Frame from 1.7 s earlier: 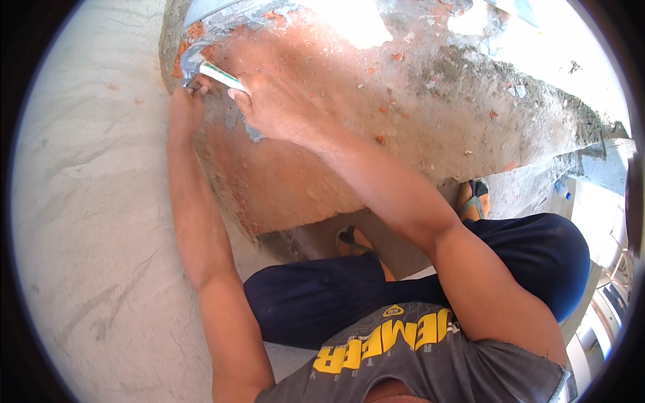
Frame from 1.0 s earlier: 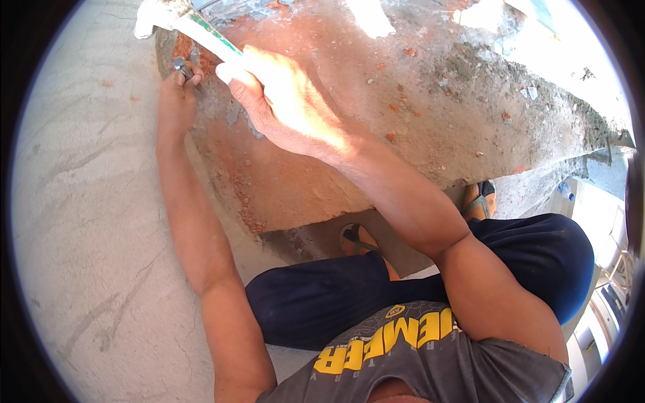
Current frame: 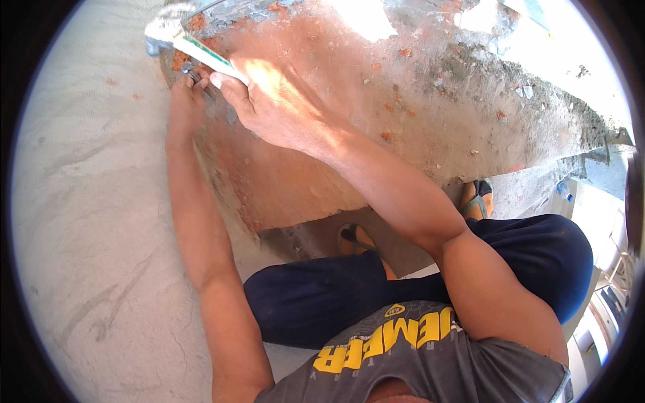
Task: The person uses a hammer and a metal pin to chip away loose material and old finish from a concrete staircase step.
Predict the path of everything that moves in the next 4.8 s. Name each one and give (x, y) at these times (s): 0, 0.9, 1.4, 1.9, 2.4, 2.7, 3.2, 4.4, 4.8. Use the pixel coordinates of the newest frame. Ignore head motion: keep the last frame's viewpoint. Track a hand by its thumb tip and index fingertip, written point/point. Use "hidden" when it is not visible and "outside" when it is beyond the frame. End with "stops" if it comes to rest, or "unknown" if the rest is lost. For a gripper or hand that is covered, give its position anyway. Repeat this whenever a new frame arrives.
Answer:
claw hammer with white handle: (214, 60) (247, 71) (239, 63) (237, 51) (255, 22) (253, 35) (237, 75) (212, 67) (227, 66)
metal chisel pin: (192, 76) (203, 72) (197, 77) (201, 75) (178, 74) (184, 73) hidden (192, 78) (196, 73)
right hand: (226, 82)/(238, 91) (250, 90)/(263, 96) (246, 85)/(260, 91) (238, 82)/(244, 93) (250, 56)/(268, 71) (261, 66)/(268, 82) (244, 89)/(260, 100) (223, 86)/(241, 95) (237, 81)/(255, 88)

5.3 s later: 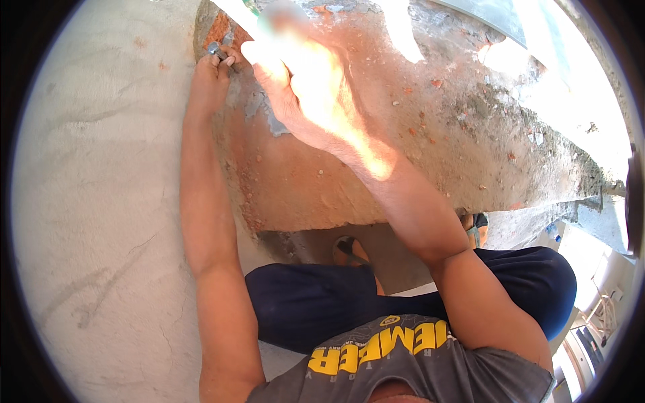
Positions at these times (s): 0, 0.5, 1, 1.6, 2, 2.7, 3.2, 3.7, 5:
claw hammer with white handle: (252, 25) (260, 52) (283, 16) (287, 31) (294, 39) (323, 134) (353, 55) (399, 37) (344, 42)
metal chisel pin: (221, 54) (229, 53) (209, 48) (219, 50) (164, 30) (104, 102) (268, 34) (266, 52) (203, 31)
left hand: (229, 60)/(235, 61) (232, 59)/(235, 62) (219, 49)/(227, 49) (233, 51)/(238, 55) outside/(164, 0) unknown
right hand: (256, 60)/(269, 70) (265, 70)/(281, 81) (287, 42)/(286, 55) (286, 53)/(294, 66) (291, 43)/(295, 51) (307, 128)/(316, 128) (340, 63)/(334, 69) (397, 40)/(377, 49) outside

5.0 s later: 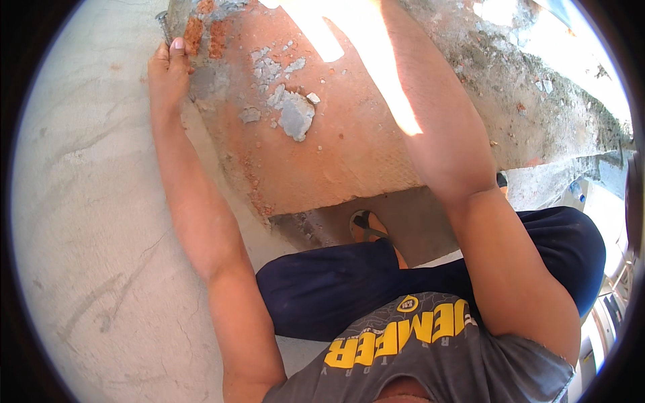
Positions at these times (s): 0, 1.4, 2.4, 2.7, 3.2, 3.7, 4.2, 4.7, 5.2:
claw hammer with white handle: (297, 14) outside (239, 8) (222, 34) (247, 96) (240, 56) (226, 55) (246, 49) (198, 111)
metal chisel pin: (169, 42) (172, 45) (165, 67) (180, 67) (189, 61) (182, 70) (190, 83) (130, 103) hidden
left hand: (182, 35)/(189, 49) (187, 43)/(193, 56) (174, 58)/(184, 72) (194, 61)/(199, 73) (205, 62)/(208, 70) (198, 65)/(201, 74) (204, 76)/(206, 86) (105, 57)/(125, 59) unknown
right hand: outside outside/(222, 9) outside/(213, 5) (233, 59)/(250, 70) (254, 100)/(266, 107) (250, 68)/(270, 78) (241, 66)/(258, 78) (220, 62)/(249, 85) (166, 105)/(192, 120)

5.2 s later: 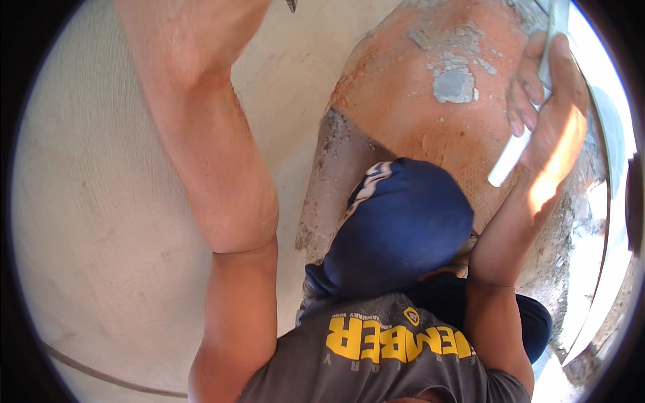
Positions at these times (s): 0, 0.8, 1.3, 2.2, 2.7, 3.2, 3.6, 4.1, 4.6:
claw hammer with white handle: (549, 60) (567, 109) (524, 130) (543, 153) (598, 138) (591, 100) (600, 102) (558, 118) (560, 155)
metal chisel pin: hidden hidden hidden hidden hidden (492, 46) (487, 36) (487, 34) (485, 25)
right hand: (559, 40)/(519, 37) (584, 97)/(558, 97) (537, 73)/(520, 73) (564, 89)/(551, 93) unknown

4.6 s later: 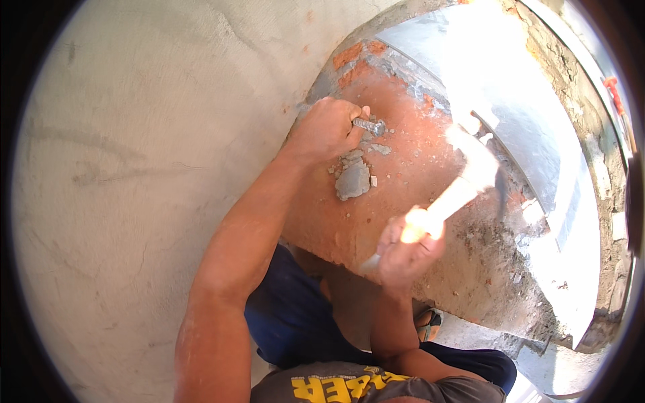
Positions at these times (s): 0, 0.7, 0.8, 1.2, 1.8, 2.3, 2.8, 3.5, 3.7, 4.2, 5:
claw hammer with white handle: (439, 209) (423, 189) (462, 225) (497, 251) (402, 176) (463, 183) (467, 159) (468, 151) (450, 169) (438, 212) (437, 179)
metal chisel pin: (357, 122) (358, 117) (355, 117) (353, 112) (344, 102) (335, 91) (319, 71) (301, 78) (318, 98) (354, 117) (341, 99)
left hand: (368, 114)/(351, 125) (363, 111)/(351, 120) (361, 111)/(350, 120) (360, 108)/(349, 116) (356, 102)/(343, 110) (353, 91)/(327, 109) (343, 72)/(334, 90) (330, 80)/(302, 98) (341, 97)/(309, 112) (361, 100)/(344, 121) (352, 91)/(338, 109)
right hand: (415, 213)/(409, 220) (410, 198)/(405, 213) (445, 216)/(431, 225) (467, 233)/(448, 230) (386, 182)/(385, 205) (437, 185)/(429, 176) (425, 161)/(414, 169) (444, 169)/(432, 171) (421, 188)/(412, 193) (410, 209)/(403, 211) (410, 186)/(403, 188)

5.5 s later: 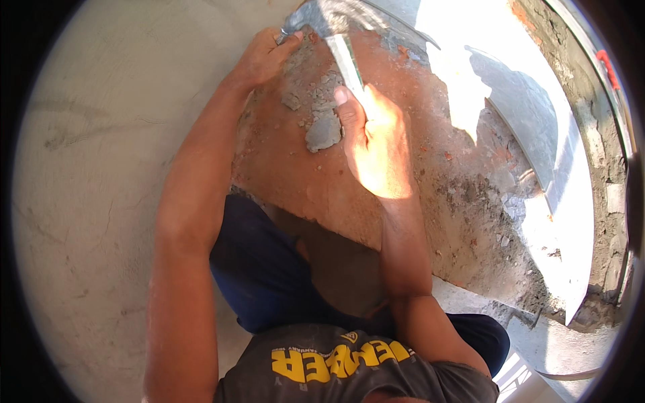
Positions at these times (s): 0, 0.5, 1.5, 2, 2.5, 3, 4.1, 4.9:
claw hammer with white handle: (352, 81) (397, 70) (338, 76) (337, 72) (388, 66) (405, 89) (385, 120) (412, 117)
metal chisel pin: (280, 38) (270, 30) (276, 36) (272, 37) (255, 38) (259, 37) (336, 57) (335, 50)
left hand: (301, 34)/(284, 53) (294, 30)/(276, 51) (299, 34)/(289, 49) (294, 33)/(282, 51) (279, 28)/(261, 52) (293, 32)/(268, 56) (346, 46)/(329, 62) (343, 38)/(323, 56)
right hand: (338, 92)/(348, 108) (367, 92)/(366, 102) (324, 87)/(328, 93) (325, 87)/(333, 104) (362, 77)/(355, 96) (400, 98)/(379, 120) (371, 130)/(366, 146) (400, 125)/(386, 145)

